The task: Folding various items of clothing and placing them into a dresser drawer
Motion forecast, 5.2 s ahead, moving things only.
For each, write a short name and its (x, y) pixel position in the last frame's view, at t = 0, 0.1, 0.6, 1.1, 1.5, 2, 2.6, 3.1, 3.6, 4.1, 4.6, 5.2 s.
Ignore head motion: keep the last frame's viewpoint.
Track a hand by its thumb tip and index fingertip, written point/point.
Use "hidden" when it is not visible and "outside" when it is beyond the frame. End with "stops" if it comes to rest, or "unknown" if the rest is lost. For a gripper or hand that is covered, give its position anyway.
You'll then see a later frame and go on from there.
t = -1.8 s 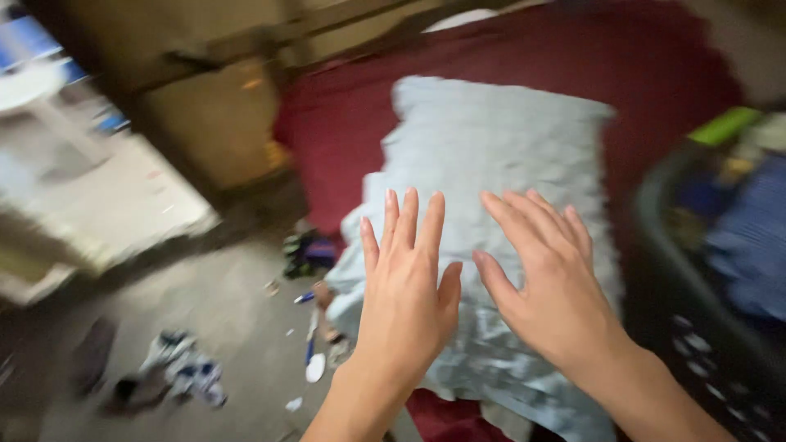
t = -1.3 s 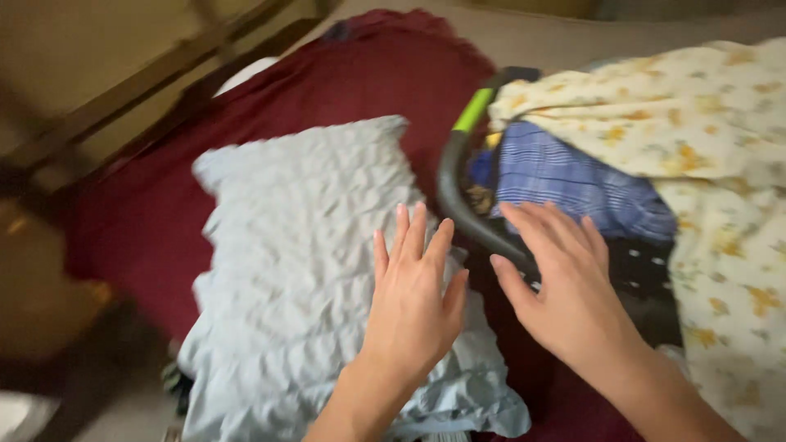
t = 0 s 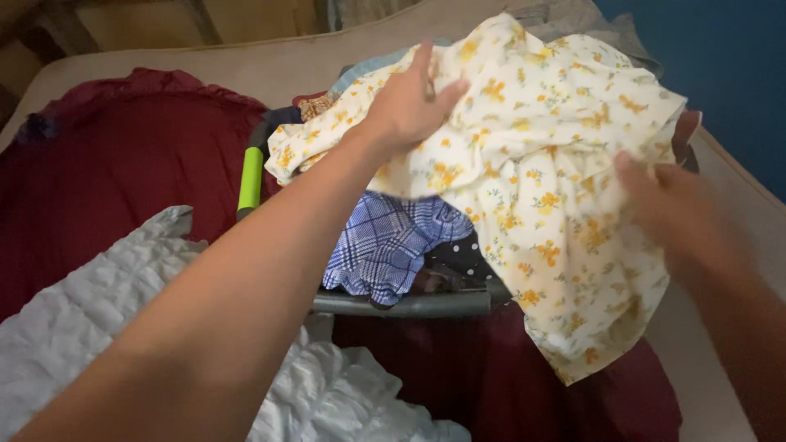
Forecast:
cream blouse with yellow flowers: (534, 172) (528, 171) (444, 202) (255, 428) (180, 439) (96, 347) (26, 297) (64, 245) outside outside outside outside
left hand: (467, 81)/(427, 38) (459, 113)/(435, 91) (367, 261)/(362, 262) outside outside outside outside outside outside outside outside unknown
right hand: (618, 153)/(612, 184) (588, 176)/(596, 205) (485, 255)/(481, 260) (341, 330)/(334, 342) (282, 249)/(281, 263) (128, 129)/(99, 91) (55, 109)/(37, 104) (55, 62)/(61, 66) (30, 10)/outside (276, 305)/(250, 303) (140, 236)/(82, 221) unknown

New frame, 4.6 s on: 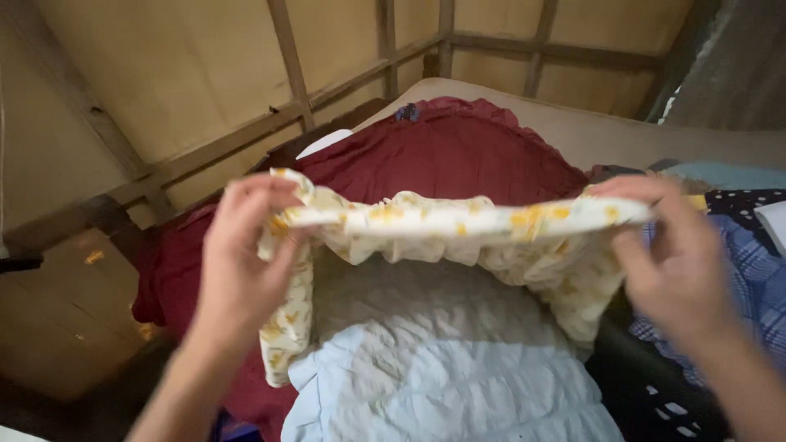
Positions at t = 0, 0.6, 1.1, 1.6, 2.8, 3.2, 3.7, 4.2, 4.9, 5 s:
cream blouse with yellow flowers: (436, 233) (419, 224) (419, 213) (430, 174) (485, 161) (456, 190) (443, 179) (424, 185) (454, 331) (445, 316)
left hand: (308, 224)/(306, 208) (420, 77)/(419, 65) (441, 54)/(407, 73) (449, 28)/(404, 28) outside outside (409, 143)/(398, 101) (407, 235)/(397, 185) (434, 438)/(448, 400) (433, 420)/(438, 392)
right hand: (618, 227)/(603, 199) (429, 103)/(443, 64) (537, 31)/(444, 70) (489, 56)/(480, 39) outside (478, 45)/(440, 39) (449, 30)/(425, 26) (447, 209)/(422, 180) (477, 413)/(458, 368) (458, 365)/(447, 324)

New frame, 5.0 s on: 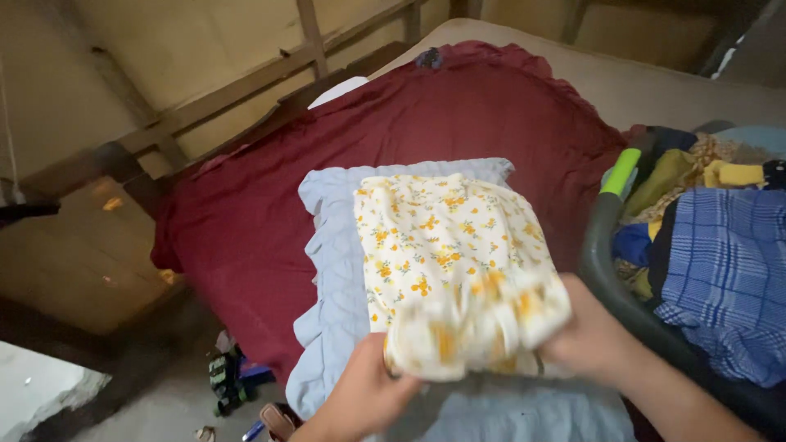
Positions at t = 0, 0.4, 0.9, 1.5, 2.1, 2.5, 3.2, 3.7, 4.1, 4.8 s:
cream blouse with yellow flowers: (454, 273) (445, 265) (444, 277) (477, 269) (474, 277) (465, 317) (469, 346) (459, 373) (462, 375) (479, 303)
left hand: (436, 368)/(443, 344) (422, 297)/(426, 295) (409, 308)/(428, 325) (353, 344)/(372, 348) (419, 307)/(414, 303) (387, 234)/(366, 265) (412, 257)/(378, 283) (433, 341)/(421, 317) (418, 330)/(408, 309) (360, 372)/(424, 390)
right hand: (464, 319)/(456, 281) (462, 272)/(487, 223) (499, 370)/(437, 313) (466, 232)/(458, 235) (456, 217)/(460, 228) (463, 252)/(459, 294) (466, 298)/(455, 325) (481, 322)/(455, 337) (486, 319)/(450, 326) (504, 240)/(466, 233)

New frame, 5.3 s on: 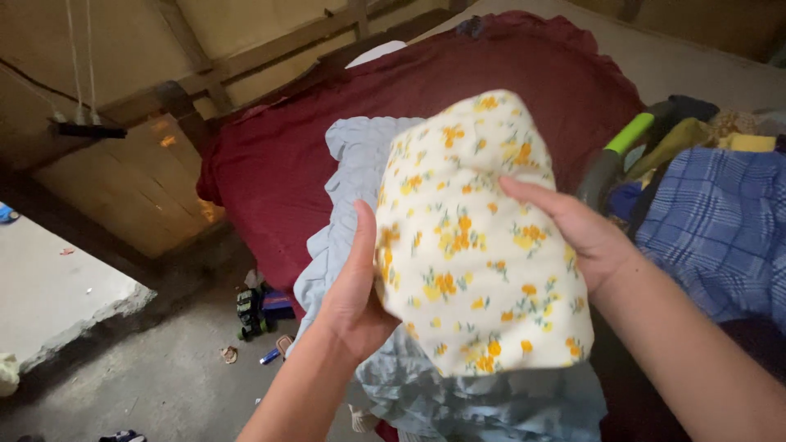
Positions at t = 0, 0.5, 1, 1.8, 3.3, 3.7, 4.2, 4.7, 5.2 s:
cream blouse with yellow flowers: (479, 239) (432, 265) (377, 289) (95, 382) hidden hidden hidden hidden hidden
left hand: (363, 186)/(432, 216) (328, 222)/(389, 230) (303, 270)/(322, 259) outside unknown
right hand: (496, 175)/(462, 206) (436, 208)/(407, 226) (375, 216)/(344, 249) (55, 318)/(55, 370) unknown

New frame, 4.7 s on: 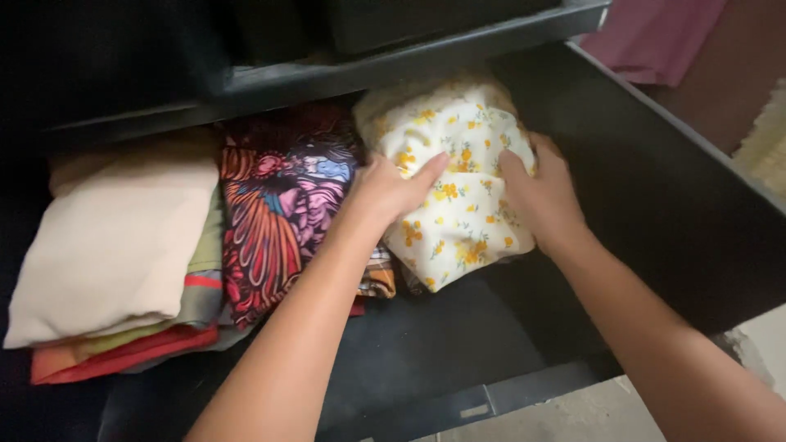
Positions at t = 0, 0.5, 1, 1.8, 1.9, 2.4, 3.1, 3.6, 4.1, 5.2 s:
cream blouse with yellow flowers: (452, 182) (451, 179) (450, 184) (461, 181) (464, 193) (443, 185) (451, 182) stops
left hand: (453, 158)/(374, 157) (422, 106)/(392, 125) (428, 145)/(370, 138) (429, 162)/(393, 115) (437, 146)/(416, 98) (419, 146)/(408, 119) (401, 193)/(407, 165) (407, 270)/(419, 226) (423, 291)/(424, 250) (428, 393)/(433, 299)
right hand: (499, 156)/(512, 137) (507, 147)/(524, 123) (497, 165)/(512, 149) (491, 150)/(493, 128) (462, 127)/(457, 102) (417, 135)/(427, 136) (482, 198)/(458, 170) (514, 217)/(487, 190) (572, 239)/(551, 225) (468, 393)/(515, 331)

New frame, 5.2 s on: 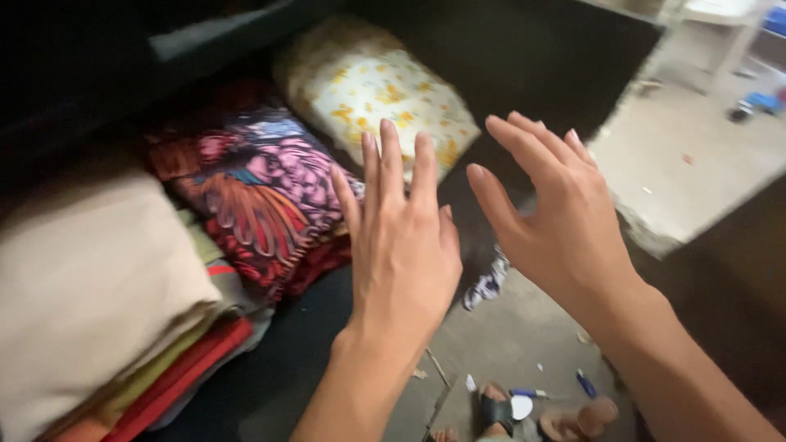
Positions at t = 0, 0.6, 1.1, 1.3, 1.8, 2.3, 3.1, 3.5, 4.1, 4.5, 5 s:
left hand: (445, 213)/(425, 132) outside unknown
right hand: (477, 173)/(489, 123) outside unknown

